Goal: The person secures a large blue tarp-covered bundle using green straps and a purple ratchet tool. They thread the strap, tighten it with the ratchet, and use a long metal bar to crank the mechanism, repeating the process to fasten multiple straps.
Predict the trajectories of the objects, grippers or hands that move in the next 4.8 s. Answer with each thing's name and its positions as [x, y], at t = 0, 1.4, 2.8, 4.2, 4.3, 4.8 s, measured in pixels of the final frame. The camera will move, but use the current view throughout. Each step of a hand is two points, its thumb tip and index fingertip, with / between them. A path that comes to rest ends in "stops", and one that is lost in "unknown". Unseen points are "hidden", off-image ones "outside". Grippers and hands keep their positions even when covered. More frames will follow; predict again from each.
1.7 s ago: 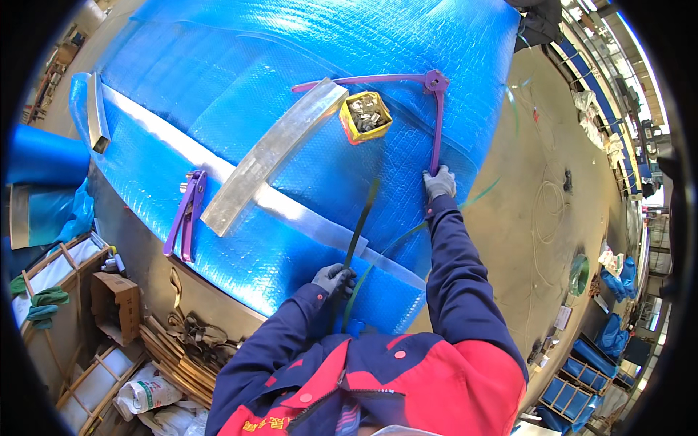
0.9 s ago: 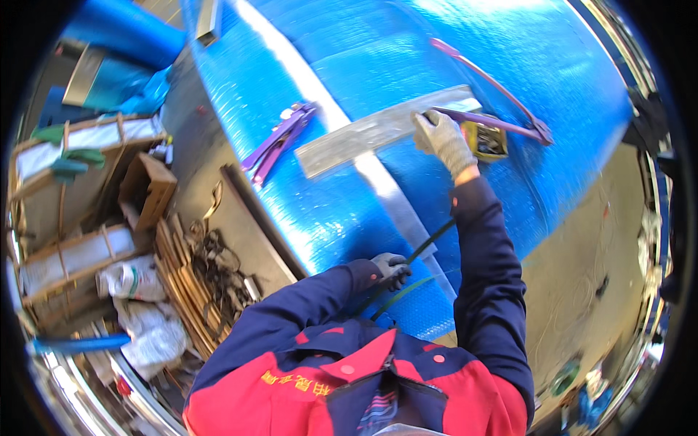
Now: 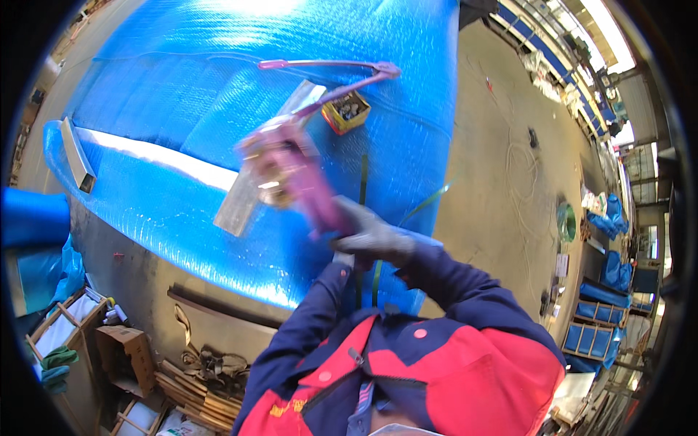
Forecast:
purple ratchet strap tensioner: [297, 180] [390, 224] [372, 222] [385, 232] [384, 229] [383, 252]
green plastic strap: [363, 191] [373, 205] [403, 194] [391, 203] [390, 202] [383, 221]
left hand: [358, 236]/[365, 241] [370, 223]/[368, 231] [364, 224]/[360, 220] [388, 207]/[389, 212] [385, 208]/[383, 211] [384, 218]/[381, 228]
right hand: [330, 245]/[315, 216] [390, 248]/[392, 243] [405, 306]/[396, 293] [389, 317]/[391, 309] [390, 323]/[394, 315] [401, 362]/[407, 349]

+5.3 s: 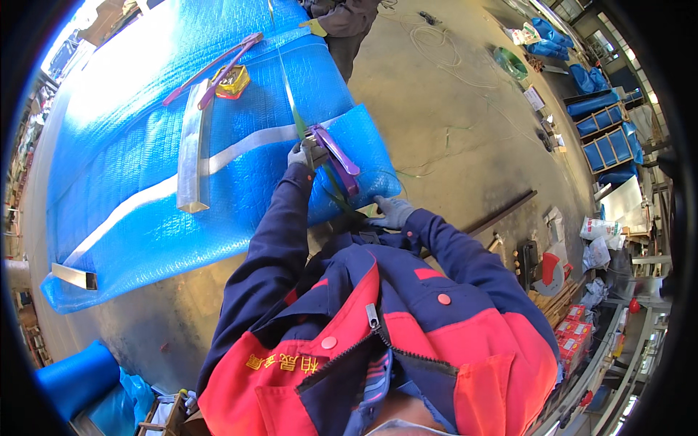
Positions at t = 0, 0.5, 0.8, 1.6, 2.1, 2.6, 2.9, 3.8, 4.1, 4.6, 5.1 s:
purple ratchet strap tensioner: [334, 156] [335, 162] [334, 161] [321, 160] [332, 170] [332, 161] [330, 155] [331, 161] stops
green plastic strap: [300, 125] [298, 125] [306, 121] [310, 114] [320, 118] [317, 122] [306, 107] [304, 82] [300, 63] [307, 70] [301, 85]
left hand: [303, 140]/[311, 141] [307, 144]/[314, 147] [317, 146]/[314, 149] [321, 156]/[313, 145] [328, 154]/[315, 140] [334, 143]/[318, 145] [310, 135]/[321, 143] [291, 53]/[296, 50] [304, 71]/[309, 76] [296, 46]/[305, 49] [293, 75]/[301, 77]
right hand: [370, 225]/[378, 205] [367, 200]/[371, 188] [346, 198]/[350, 179] [337, 179]/[351, 184] [412, 163]/[419, 160] [395, 98]/[392, 95] [293, 74]/[288, 90] [323, 104]/[313, 109] [323, 146]/[325, 140] [315, 109]/[308, 119] [312, 130]/[308, 142]

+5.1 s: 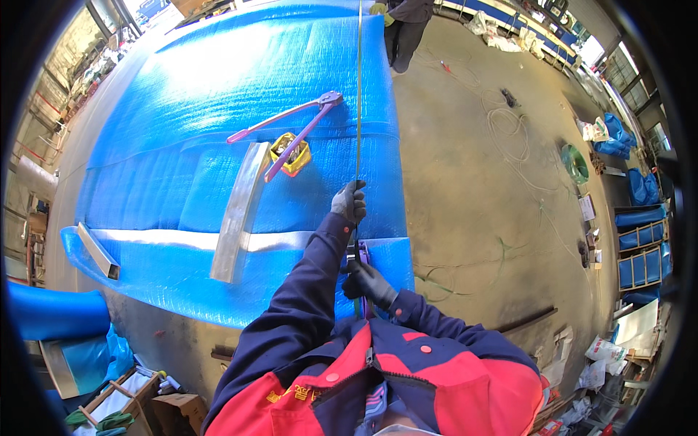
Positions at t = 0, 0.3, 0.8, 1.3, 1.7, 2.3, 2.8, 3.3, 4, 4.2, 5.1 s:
purple ratchet strap tensioner: [362, 267] [360, 273] [361, 279] [366, 276] [368, 272] [374, 263] [370, 265] [374, 268] [380, 269] [379, 268] [376, 266]
green plastic strap: [357, 202] [339, 202] [339, 223] [344, 232] [346, 229] [343, 225] [349, 224] [351, 231] [354, 235] [355, 234] [357, 224]
left hand: [353, 180]/[361, 184] [336, 210]/[337, 212] [338, 238]/[335, 235] [341, 259]/[338, 247] [342, 257]/[338, 245] [342, 244]/[342, 237] [346, 250]/[343, 240] [350, 257]/[345, 245] [353, 261]/[348, 247] [353, 262]/[350, 249] [363, 280]/[348, 261]
right hand: [351, 264]/[345, 269] [365, 251]/[367, 243] [367, 289]/[353, 261] [355, 270]/[357, 258] [370, 274]/[370, 258] [380, 345]/[377, 339] [362, 255]/[366, 250] [362, 257]/[365, 253] [363, 258]/[365, 254] [363, 257]/[364, 252] [357, 255]/[357, 253]

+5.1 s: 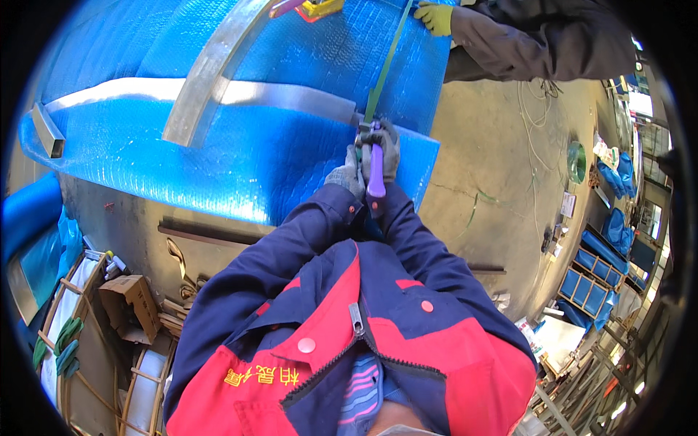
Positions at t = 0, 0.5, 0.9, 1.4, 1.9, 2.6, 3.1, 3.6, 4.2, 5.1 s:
purple ratchet strap tensioner: [374, 158] [377, 150] [376, 152] [378, 152] [381, 151] [383, 143] [383, 144] [385, 145] [387, 143] [381, 150]
green plastic strap: [373, 104] [380, 92] [385, 96] stops
left hand: [361, 173]/[347, 144] [369, 184]/[347, 147] [371, 180]/[357, 145] [368, 183]/[355, 147] [369, 179]/[360, 145] [369, 186]/[356, 150] [374, 181]/[363, 144] [370, 178]/[361, 144] [372, 175]/[366, 142] [374, 180]/[361, 144]
right hand: [365, 141]/[367, 138] [370, 134]/[373, 131] [385, 129]/[387, 135] [358, 184]/[367, 179] [376, 152]/[386, 155] [400, 95]/[400, 104] [386, 139]/[391, 140] [377, 156]/[385, 157] [378, 155]/[385, 157] [383, 107]/[384, 98]

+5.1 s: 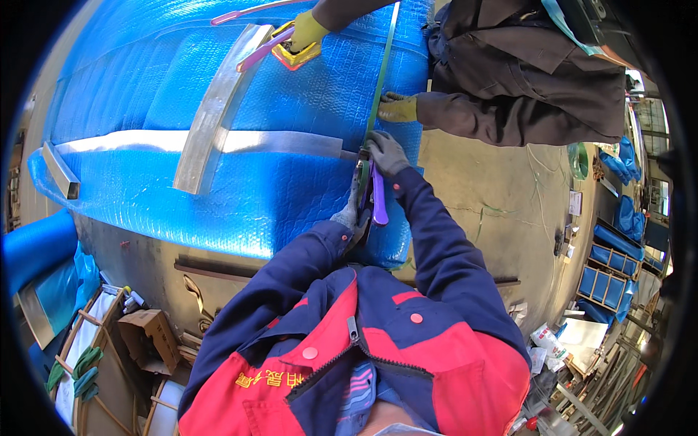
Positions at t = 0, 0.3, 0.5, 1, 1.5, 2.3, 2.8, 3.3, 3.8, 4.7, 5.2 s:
left hand: [368, 212]/[353, 180] [366, 212]/[353, 180] [371, 207]/[361, 179] [369, 212]/[355, 180] [361, 203]/[353, 179] [377, 200]/[374, 178] [376, 198]/[377, 178] [375, 202]/[370, 172] [374, 206]/[361, 168] [372, 215]/[357, 179] [378, 207]/[364, 172]
right hand: [369, 143]/[369, 134] [386, 153]/[385, 143] [378, 215]/[387, 187] [369, 179]/[371, 175] [366, 177]/[369, 171] [372, 173]/[378, 163] [370, 176]/[376, 165] [368, 175]/[374, 166] [367, 176]/[372, 167] [364, 194]/[368, 184] [374, 174]/[375, 167]

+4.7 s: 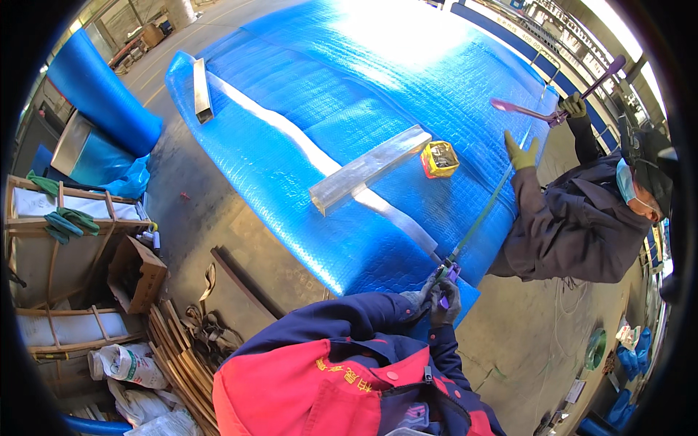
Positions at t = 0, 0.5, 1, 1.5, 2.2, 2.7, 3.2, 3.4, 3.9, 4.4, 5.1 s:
purple ratchet strap tensioner: [446, 283] [444, 282] [442, 283] [435, 289] [435, 287] [434, 288] [437, 288] [437, 286] [438, 287] [436, 289] [431, 287]
green plastic strap: [464, 242] [464, 242] [464, 242] [464, 242] [464, 242] [464, 242] [475, 232] [475, 230] [430, 281] stops
left hand: [424, 313]/[427, 281] [431, 309]/[435, 278] [420, 313]/[424, 282] [420, 315]/[425, 285] [419, 317]/[424, 284] [418, 315]/[422, 289] [423, 316]/[427, 292] [416, 314]/[418, 301] [408, 304]/[405, 293] [407, 306]/[403, 294] [400, 304]/[399, 298]
right hand: [436, 287]/[443, 281] [449, 278]/[452, 273] [404, 324]/[419, 294] [434, 145]/[443, 136] [511, 121]/[517, 109] [466, 233]/[472, 219] [428, 300]/[428, 311] [424, 294]/[422, 306] [428, 291]/[425, 299] [423, 293]/[424, 296] [415, 294]/[416, 306]

